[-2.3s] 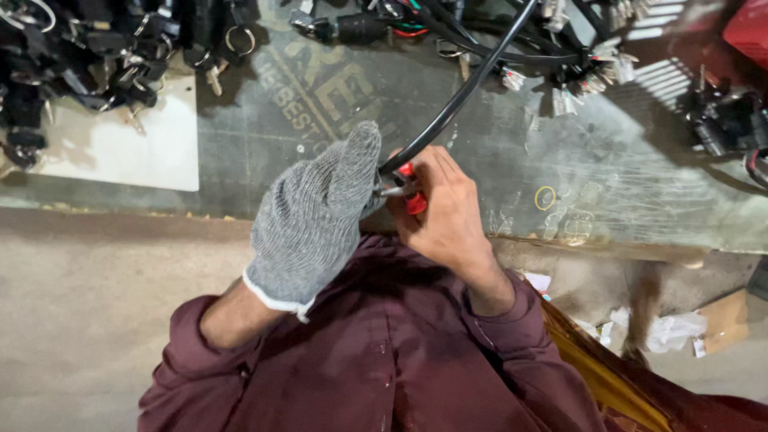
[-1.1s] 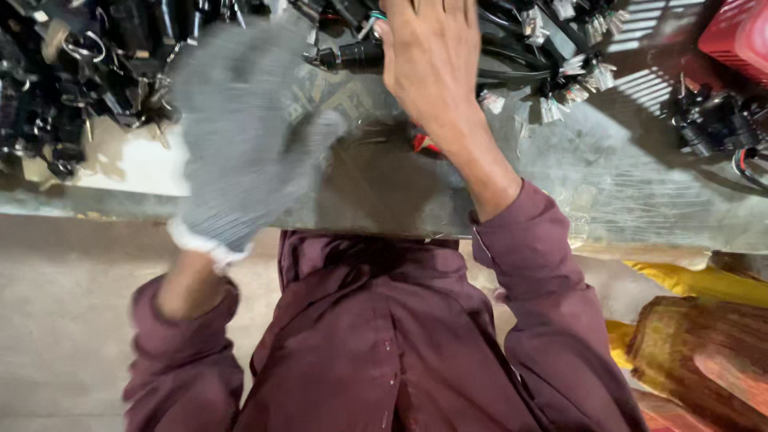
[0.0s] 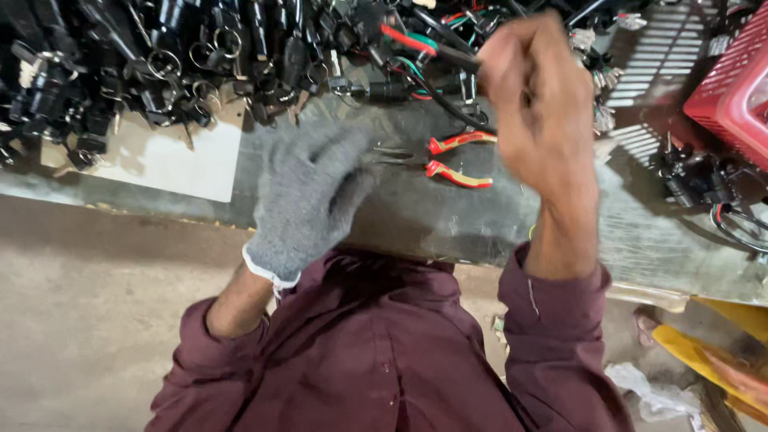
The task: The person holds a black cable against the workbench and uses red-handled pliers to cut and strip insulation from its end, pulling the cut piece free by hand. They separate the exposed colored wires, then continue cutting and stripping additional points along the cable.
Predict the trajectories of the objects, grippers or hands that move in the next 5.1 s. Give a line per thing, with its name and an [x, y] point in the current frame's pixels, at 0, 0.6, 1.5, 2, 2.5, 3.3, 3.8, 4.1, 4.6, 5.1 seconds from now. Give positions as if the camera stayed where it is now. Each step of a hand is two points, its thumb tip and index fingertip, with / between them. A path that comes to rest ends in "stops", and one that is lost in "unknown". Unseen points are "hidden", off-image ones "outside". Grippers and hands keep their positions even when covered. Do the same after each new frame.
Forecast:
red-handled pliers: [437, 160] [437, 160] [437, 160] [437, 160] [437, 160] [437, 160] [437, 160] [437, 160] [437, 160] [485, 192]
ignition switch with black cable: [462, 58] [456, 173] [351, 163] [496, 261] [345, 172] [405, 152] [372, 168] [334, 246] [347, 130] [431, 159]
left hand: [371, 178]/[367, 128] [427, 227]/[435, 192] [403, 172]/[432, 140] [453, 279]/[453, 255] [386, 188]/[387, 162] [403, 232]/[396, 173] [404, 229]/[417, 193] [401, 277]/[407, 253] [351, 176]/[371, 157] [387, 217]/[401, 188]
right hand: [479, 82]/[488, 67] [516, 167]/[485, 150] [437, 226]/[440, 209] [741, 296]/[678, 302] [414, 221]/[411, 203] [429, 217]/[419, 188] [404, 217]/[398, 201] [417, 273]/[384, 236] [379, 217]/[424, 156] [441, 202]/[432, 189]

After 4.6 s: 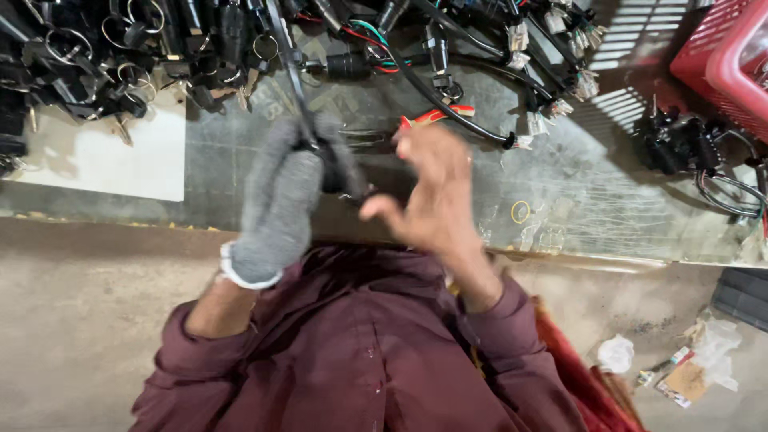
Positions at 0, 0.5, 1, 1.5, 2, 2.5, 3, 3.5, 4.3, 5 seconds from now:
red-handled pliers: [415, 124] [463, 174] [393, 192] [395, 196] [407, 212] [389, 219] [403, 211] [409, 159] stops
ignition switch with black cable: [302, 114] [399, 143] [402, 159] [397, 151] [414, 161] [410, 154] [439, 181] hidden hidden hidden
ignition switch with black cable: [410, 77] [410, 77] [410, 77] [410, 77] [410, 77] [410, 77] [410, 77] [424, 62] [455, 183] [305, 174]
left hand: [312, 167]/[334, 143] [354, 211]/[369, 176] [351, 219]/[354, 145] [379, 224]/[348, 155] [350, 230]/[355, 172] [366, 228]/[354, 162] [372, 249]/[369, 175] [217, 98]/outside [327, 179]/[333, 178] [361, 212]/[382, 175]
right hand: [352, 206]/[395, 137] [417, 186]/[407, 171] [359, 181]/[391, 172] [372, 212]/[391, 176] [386, 220]/[411, 200] [367, 228]/[389, 205] [362, 210]/[384, 183] [384, 86]/[405, 49] [437, 230]/[404, 238] [401, 235]/[418, 212]

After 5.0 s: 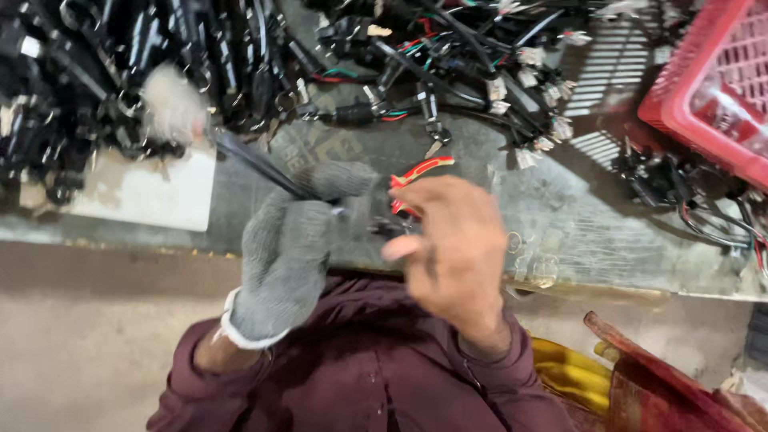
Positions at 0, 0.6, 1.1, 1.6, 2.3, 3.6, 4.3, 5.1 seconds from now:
red-handled pliers: [403, 188] [403, 188] [403, 188] [403, 188] [403, 188] [413, 216] [400, 216] [399, 224]
ignition switch with black cable: [314, 198] [467, 271] [331, 186] [323, 216] [325, 192] [405, 182] [391, 179] [393, 175]
left hand: [362, 234]/[380, 203] [398, 289]/[407, 279] [366, 207]/[363, 189] [379, 240]/[364, 170] [380, 253]/[387, 226] [393, 257]/[377, 188] [381, 247]/[360, 174] [361, 243]/[352, 192]
right hand: [399, 258]/[414, 237] [730, 243]/[633, 249] [396, 224]/[398, 194] [389, 240]/[391, 208] [376, 240]/[370, 228] [394, 223]/[402, 206] [386, 231]/[401, 202] [380, 239]/[394, 216]

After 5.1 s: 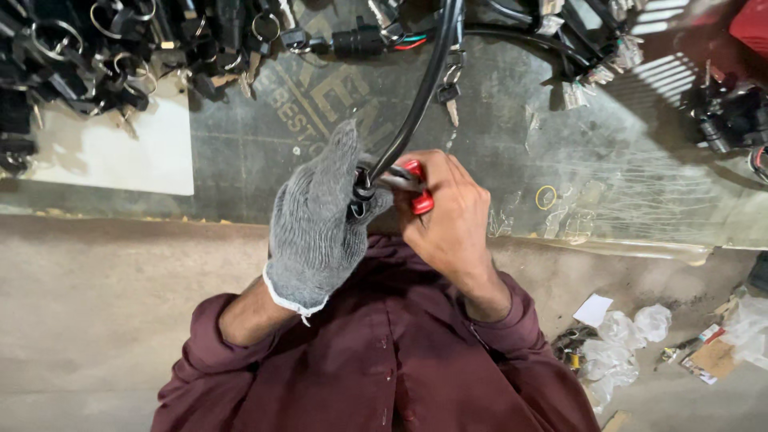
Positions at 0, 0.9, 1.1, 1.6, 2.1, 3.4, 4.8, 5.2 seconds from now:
red-handled pliers: [415, 187] [411, 189] [416, 183] [437, 125] [449, 117] stops
ignition switch with black cable: [408, 126] [426, 140] [460, 176] [160, 120] hidden hidden hidden hidden
ignition switch with black cable: hidden hidden hidden hidden hidden [370, 233] [332, 168] [312, 184]
left hand: [370, 202]/[357, 144] [382, 220]/[378, 148] [398, 257]/[410, 176] [294, 128]/[217, 17] [348, 109]/[304, 20] [321, 226]/[341, 184] [369, 176]/[359, 150] [384, 196]/[357, 150]
right hand: [392, 196]/[408, 171] [389, 197]/[405, 167] [371, 186]/[407, 167] [392, 148]/[442, 96] unknown

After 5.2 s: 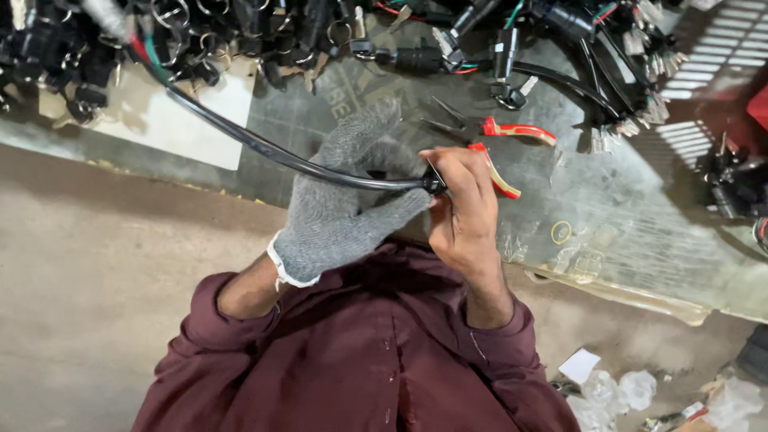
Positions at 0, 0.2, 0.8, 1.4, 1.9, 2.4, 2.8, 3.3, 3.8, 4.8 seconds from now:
red-handled pliers: [487, 140] [487, 140] [487, 140] [487, 140] [481, 145] [451, 192] [452, 191] [452, 204] [450, 212] [487, 150]
ignition switch with black cable: [348, 180] [365, 175] [448, 145] [462, 133] [429, 109] [465, 158] [472, 169] [454, 165] [461, 160] hidden
left hand: [415, 202]/[398, 155] [421, 206]/[416, 168] [449, 223]/[470, 176] [459, 213]/[467, 193] [404, 174]/[420, 148] [434, 233]/[429, 143] [419, 233]/[428, 143] [419, 224]/[413, 156] [399, 215]/[417, 167] [296, 63]/outside
right hand: [445, 200]/[439, 158] [449, 209]/[444, 169] [465, 211]/[437, 188] [453, 210]/[457, 174] [441, 165]/[505, 121] [435, 190]/[446, 170] [416, 183]/[442, 171] [434, 211]/[450, 186] [414, 218]/[441, 201] [513, 102]/[530, 67]

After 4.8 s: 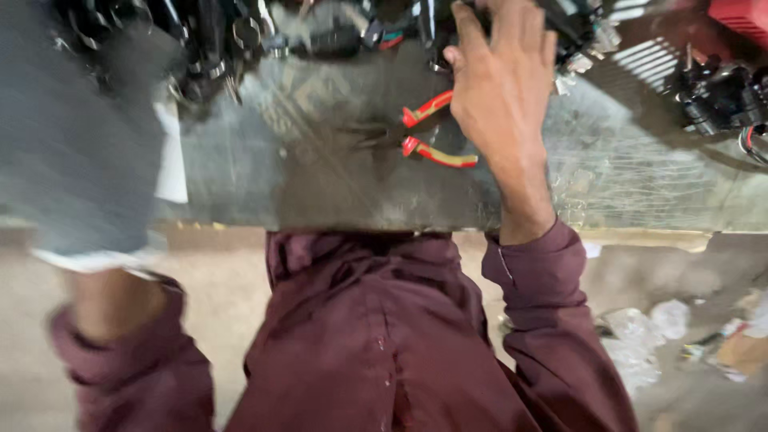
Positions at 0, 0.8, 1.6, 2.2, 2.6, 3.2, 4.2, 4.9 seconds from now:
ignition switch with black cable: [391, 38] [376, 137] [285, 204] [462, 273] [328, 134] [319, 183] [332, 144] [296, 245]
left hand: [203, 81]/outside [360, 188]/[374, 182] [323, 202]/[323, 185] [430, 291]/[437, 277] [367, 166]/[364, 133] [379, 193]/[375, 150] [389, 182]/[386, 152] [354, 256]/[360, 224]
right hand: [457, 64]/[465, 22] [422, 126]/[425, 121] [333, 242]/[368, 235] outside/[655, 278] [363, 174]/[409, 118] [404, 188]/[395, 154] [399, 170]/[392, 168] [363, 234]/[342, 232]

